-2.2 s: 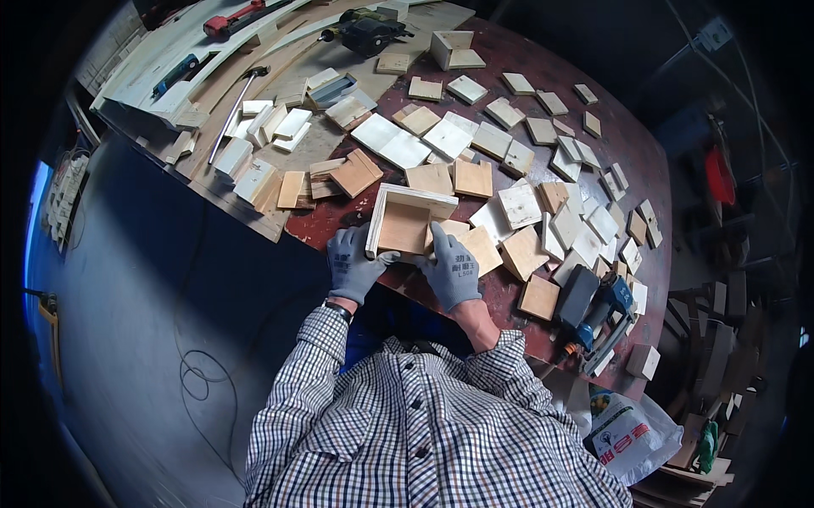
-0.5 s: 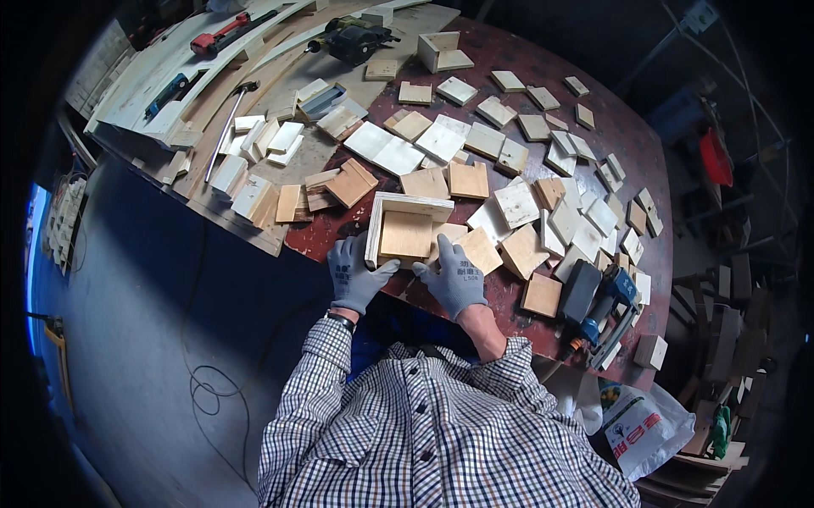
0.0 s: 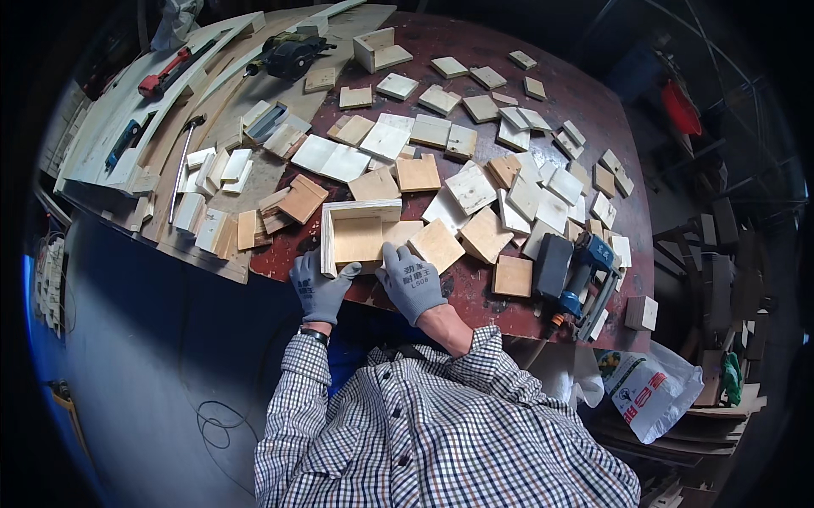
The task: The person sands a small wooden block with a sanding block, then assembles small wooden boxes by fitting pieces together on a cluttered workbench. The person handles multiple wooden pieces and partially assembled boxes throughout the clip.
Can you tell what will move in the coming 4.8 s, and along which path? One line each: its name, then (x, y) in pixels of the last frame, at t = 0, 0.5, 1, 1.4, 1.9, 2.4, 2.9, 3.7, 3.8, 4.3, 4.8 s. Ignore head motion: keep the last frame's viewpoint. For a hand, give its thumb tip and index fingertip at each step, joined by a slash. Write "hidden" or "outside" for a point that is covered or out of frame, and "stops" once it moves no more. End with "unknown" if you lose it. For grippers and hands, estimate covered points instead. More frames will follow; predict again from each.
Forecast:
pale square plywood block: (359, 240) (359, 240) (359, 240) (359, 240) (359, 240) (359, 240) (359, 240) (359, 240) (359, 240) (366, 250) (373, 260)
light tan square plywood block: (436, 246) (434, 245) (426, 248) (373, 241) (358, 239) (356, 237) (429, 187) (419, 192) stops
orange-brown square wood block: (486, 235) (486, 235) (486, 235) (486, 235) (486, 235) (486, 235) (447, 237) (387, 242) (376, 235) (360, 240) (362, 239)
right hand: (380, 271)/(388, 251) (426, 273)/(454, 244) (422, 281)/(442, 257) (392, 268)/(389, 241) (389, 267)/(390, 226) (372, 262)/(369, 226) (432, 236)/(456, 196) (411, 254)/(405, 246) (393, 248)/(392, 241) (386, 270)/(391, 231) (387, 262)/(391, 234)

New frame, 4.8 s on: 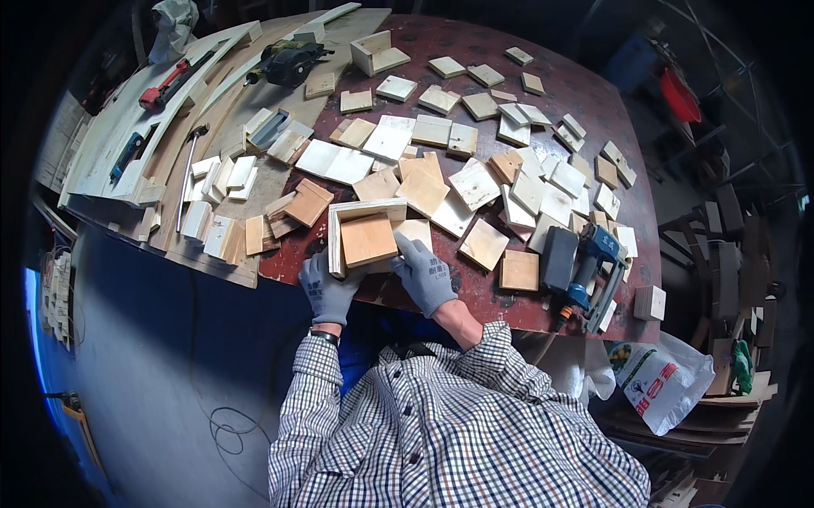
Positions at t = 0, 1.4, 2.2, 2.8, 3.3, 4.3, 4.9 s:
pale square plywood block: (379, 260) (460, 275) (460, 275) (460, 275) (460, 275) hidden hidden
tan square plywood block: (519, 271) (519, 271) (519, 271) (519, 271) (506, 274) (450, 286) (452, 287)
left hand: (364, 269)/(332, 250) (350, 272)/(332, 250) (364, 267)/(332, 252) (353, 267)/(321, 258) (347, 266)/(317, 255) (359, 268)/(331, 254) (363, 266)/(334, 257)
right hand: (393, 262)/(395, 234) (383, 274)/(398, 245) (384, 266)/(392, 247) (411, 302)/(415, 281) (487, 304)/(509, 284) (480, 292)/(450, 260) (479, 290)/(452, 263)

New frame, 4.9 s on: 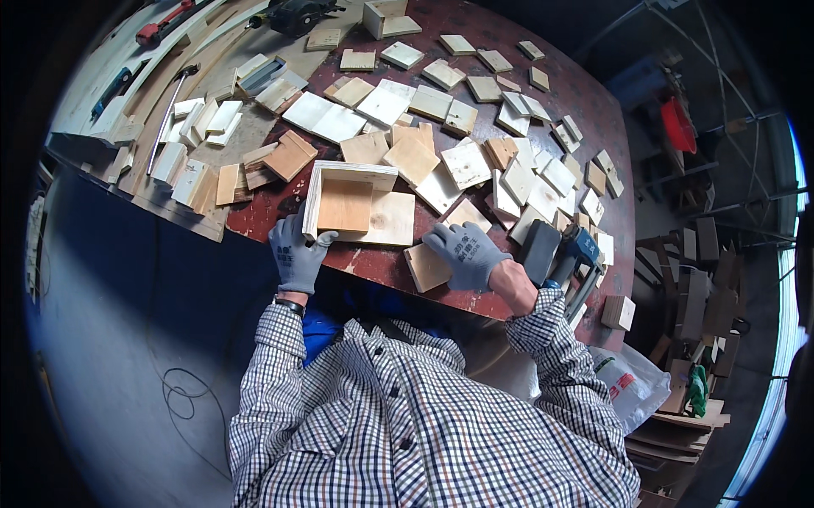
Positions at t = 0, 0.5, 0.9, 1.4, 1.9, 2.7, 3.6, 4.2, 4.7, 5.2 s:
three-sided plywood corner box: (347, 202) (347, 201) (343, 202) (341, 201) (341, 202) (346, 202) (330, 199) (347, 201) stops
cream square wood block: (467, 217) (467, 217) (467, 217) (471, 233) (441, 264) (431, 268) (424, 261) (438, 264) (478, 245) hidden
left hand: (338, 230)/(308, 217) (337, 230)/(308, 218) (330, 232)/(301, 217) (329, 233)/(300, 220) (332, 234)/(302, 217) (337, 232)/(307, 219) (315, 233)/(286, 212) (224, 279)/(210, 245) unknown
right hand: (454, 272)/(431, 240) (447, 282)/(431, 237) (455, 274)/(470, 229) (462, 263)/(488, 222) (451, 287)/(440, 236) (430, 297)/(423, 238) (395, 283)/(446, 248) (407, 285)/(460, 251) (474, 230)/(498, 222) (405, 188)/(417, 151)

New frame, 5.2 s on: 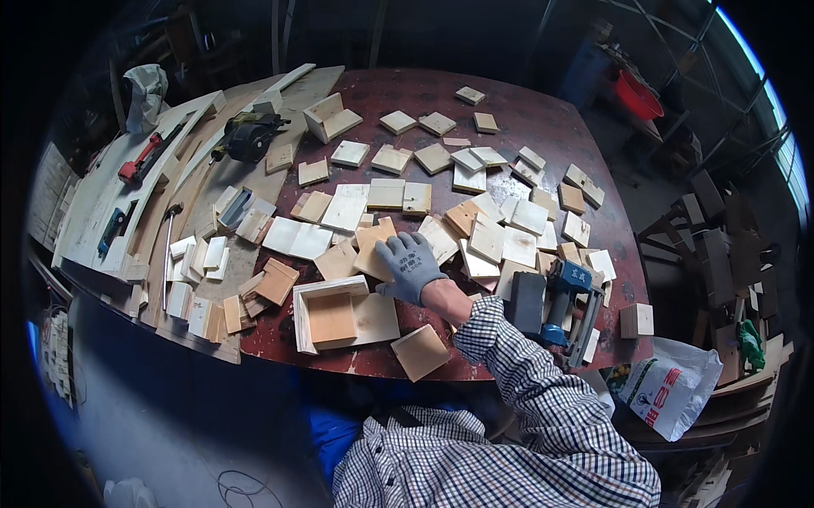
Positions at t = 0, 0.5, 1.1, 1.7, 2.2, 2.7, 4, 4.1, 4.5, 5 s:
pale square plywood block: hidden hidden hidden hidden hidden hidden hidden hidden (417, 351) (403, 343)
light tan square plywood block: (376, 259) (418, 345) (419, 354) (422, 351) (422, 351) (422, 351) (429, 348) (430, 348) (315, 345) (250, 414)
orange-brown square wood block: (331, 317) (331, 317) (331, 317) (331, 317) (331, 317) (331, 319) (493, 349) stops
tan square plywood block: (421, 352) (421, 352) (421, 352) hidden hidden hidden hidden hidden (329, 344) (256, 404)
right hand: (382, 284)/(381, 247) (446, 349)/(411, 312) (442, 364)/(407, 331) (467, 353)/(453, 284) (360, 342)/(372, 305) (334, 344)/(358, 311) (502, 365)/(525, 339) (502, 365)/(527, 337) (441, 368)/(439, 324) (424, 361)/(408, 319)

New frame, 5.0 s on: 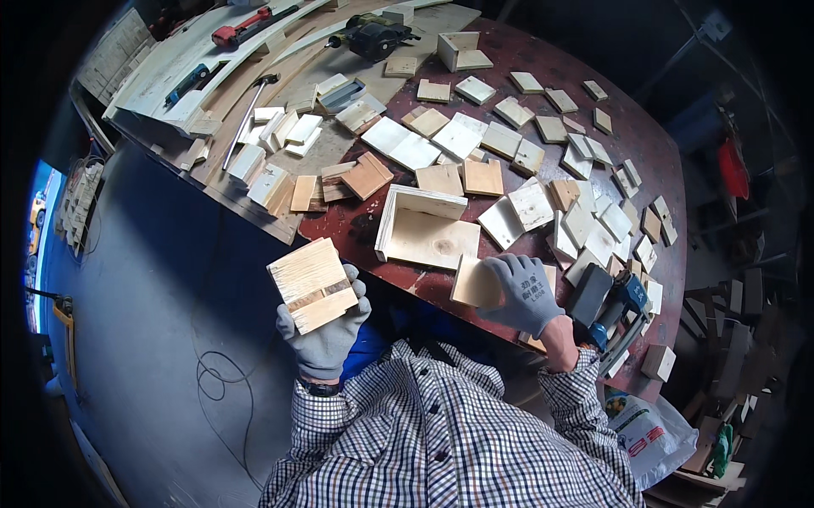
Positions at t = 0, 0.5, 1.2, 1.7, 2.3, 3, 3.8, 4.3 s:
pale square plywood block: (477, 282) (416, 232) (412, 227) (412, 227) (412, 227) hidden hidden hidden
light tan square plywood block: (305, 292) (307, 302) (392, 276) (349, 269) (353, 268) (361, 230) (406, 254) (423, 223)
tan square plywood block: (313, 284) (320, 297) (410, 269) (419, 269) (437, 251) (411, 225) (406, 219) (406, 219)
left hand: (274, 310)/(331, 254) (291, 323)/(330, 268) (417, 311)/(375, 237) (369, 310)/(357, 243) (381, 296)/(351, 244) (378, 258)/(363, 213) (402, 277)/(395, 218) (402, 254)/(377, 219)
right hand: (484, 309)/(488, 262) (430, 260)/(448, 233) (423, 288)/(421, 260) (458, 267)/(437, 257) (457, 260)/(454, 255) (416, 250)/(438, 233) (439, 253)/(430, 238) (439, 231)/(451, 223)

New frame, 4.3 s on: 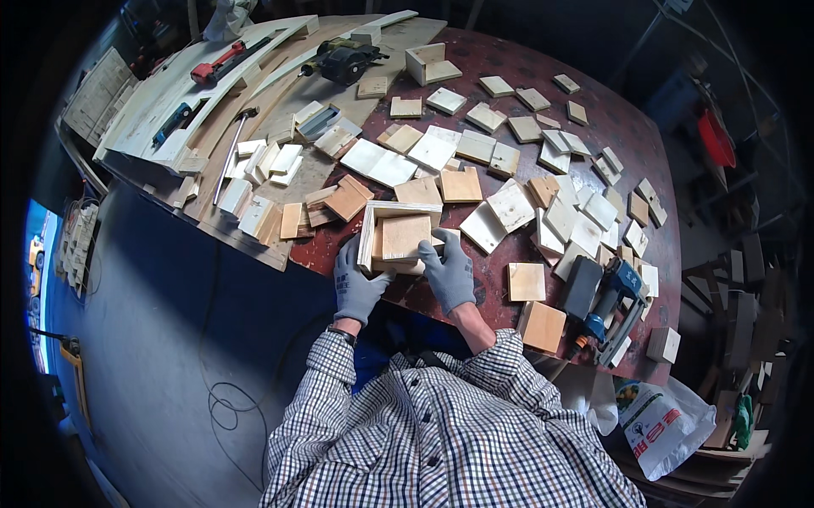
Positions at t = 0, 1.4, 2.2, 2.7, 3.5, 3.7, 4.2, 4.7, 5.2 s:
three-sided plywood corner box: (399, 234) (392, 234) (383, 241) (399, 239) stops
light tan square plywood block: (406, 237) (389, 234) (402, 253) (421, 245) (408, 242) (414, 246) (407, 242) (412, 237) (398, 239)
right hand: (422, 243)/(434, 234) (409, 272)/(433, 229) (436, 254)/(434, 236) (407, 261)/(437, 230) (409, 262)/(441, 228) (409, 270)/(441, 257) (402, 267)/(433, 224) (408, 266)/(437, 218) (408, 261)/(404, 230)

